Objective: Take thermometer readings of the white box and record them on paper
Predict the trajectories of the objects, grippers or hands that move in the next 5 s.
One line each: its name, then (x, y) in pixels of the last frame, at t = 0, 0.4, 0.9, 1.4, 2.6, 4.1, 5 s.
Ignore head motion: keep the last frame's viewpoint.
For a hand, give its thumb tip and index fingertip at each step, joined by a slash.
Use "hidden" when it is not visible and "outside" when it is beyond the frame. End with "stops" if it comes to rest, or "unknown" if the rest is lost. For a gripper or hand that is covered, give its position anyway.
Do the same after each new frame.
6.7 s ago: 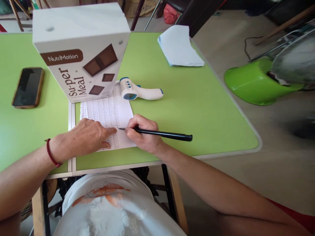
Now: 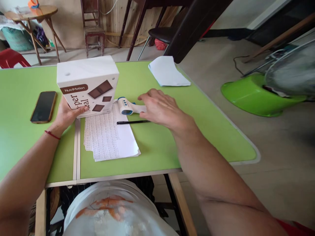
black pen: (135, 122) (135, 122) (135, 122) (135, 122) (135, 122) (135, 122) (141, 118)
white Super Meal box: (89, 87) (87, 86) (86, 86) (95, 88) (103, 96) (93, 85) (96, 90)
white and blue infrared thermometer: (133, 108) (133, 108) (133, 108) (143, 112) (111, 136) (133, 103) (134, 108)
left hand: (91, 109)/(82, 92) (90, 109)/(83, 96) (90, 110)/(82, 94) (91, 109)/(88, 99) (94, 121)/(93, 106) (90, 112)/(79, 92) (114, 149)/(111, 129)
right hand: (143, 112)/(140, 103) (137, 113)/(132, 104) (136, 114)/(132, 103) (123, 131)/(123, 116) (103, 144)/(107, 143) (129, 110)/(132, 100) (144, 119)/(142, 121)

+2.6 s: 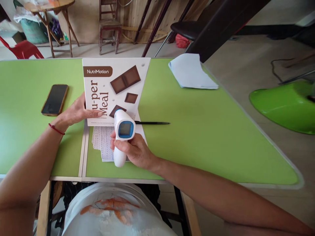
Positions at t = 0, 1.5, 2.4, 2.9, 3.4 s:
black pen: (149, 123) (149, 123) (156, 118) (163, 137) (149, 144)
white Super Meal box: (115, 92) (106, 78) (112, 84) stops
white and blue infrared thermometer: (123, 135) (149, 102) (150, 108) stops
left hand: (106, 117)/(106, 101) (101, 107)/(91, 85) (123, 149)/(122, 127) (119, 150)/(119, 129) unknown
right hand: (113, 142)/(117, 142) (143, 109)/(147, 98) (159, 120)/(157, 122) (139, 136)/(141, 134) (144, 129)/(137, 128)

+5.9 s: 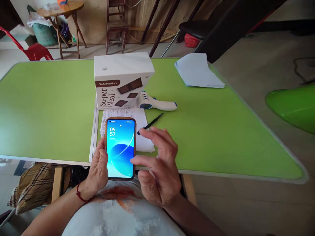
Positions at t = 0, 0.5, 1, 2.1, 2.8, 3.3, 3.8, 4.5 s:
left hand: (102, 147)/(110, 132) (94, 142)/(108, 129) (93, 139)/(110, 127) (93, 143)/(108, 129) (95, 150)/(109, 136) (97, 150)/(113, 136) stops
right hand: (143, 172)/(131, 166) (123, 162)/(115, 160) (135, 158)/(123, 144) (131, 158)/(119, 150) (163, 160)/(148, 142) (142, 143)/(134, 124) (129, 145)/(122, 136) (149, 157)/(139, 156)

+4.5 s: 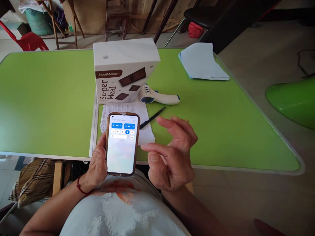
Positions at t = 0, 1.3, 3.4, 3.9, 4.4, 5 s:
black pen: (153, 117) (153, 117) (153, 117) (153, 117) (153, 117) (207, 95)
smartphone in brown case: (123, 144) (115, 133) (55, 96) stops
left hand: (98, 144)/(112, 131) (88, 132)/(106, 119) (44, 78)/(47, 95) (34, 47)/(38, 44) unknown
right hand: (151, 152)/(140, 151) (143, 163)/(130, 159) (156, 95)/(153, 85) (151, 101)/(149, 91) (158, 103)/(152, 101) (166, 101)/(170, 100)

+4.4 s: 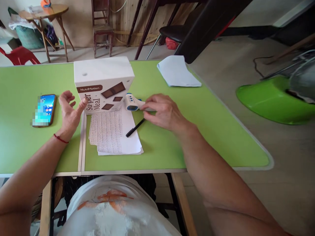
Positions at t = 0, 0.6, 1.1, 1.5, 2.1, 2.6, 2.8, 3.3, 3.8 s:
black pen: (137, 126) (177, 107) (154, 139) (154, 144) (153, 145) (154, 144) (154, 145) (154, 144) (157, 142)
right hand: (142, 113)/(137, 110) (147, 112)/(150, 112) (132, 138)/(132, 137) (130, 138)/(134, 142) (129, 139)/(133, 144) (130, 138)/(134, 143) (129, 139)/(135, 143) (131, 139)/(135, 143) (133, 137)/(137, 142)

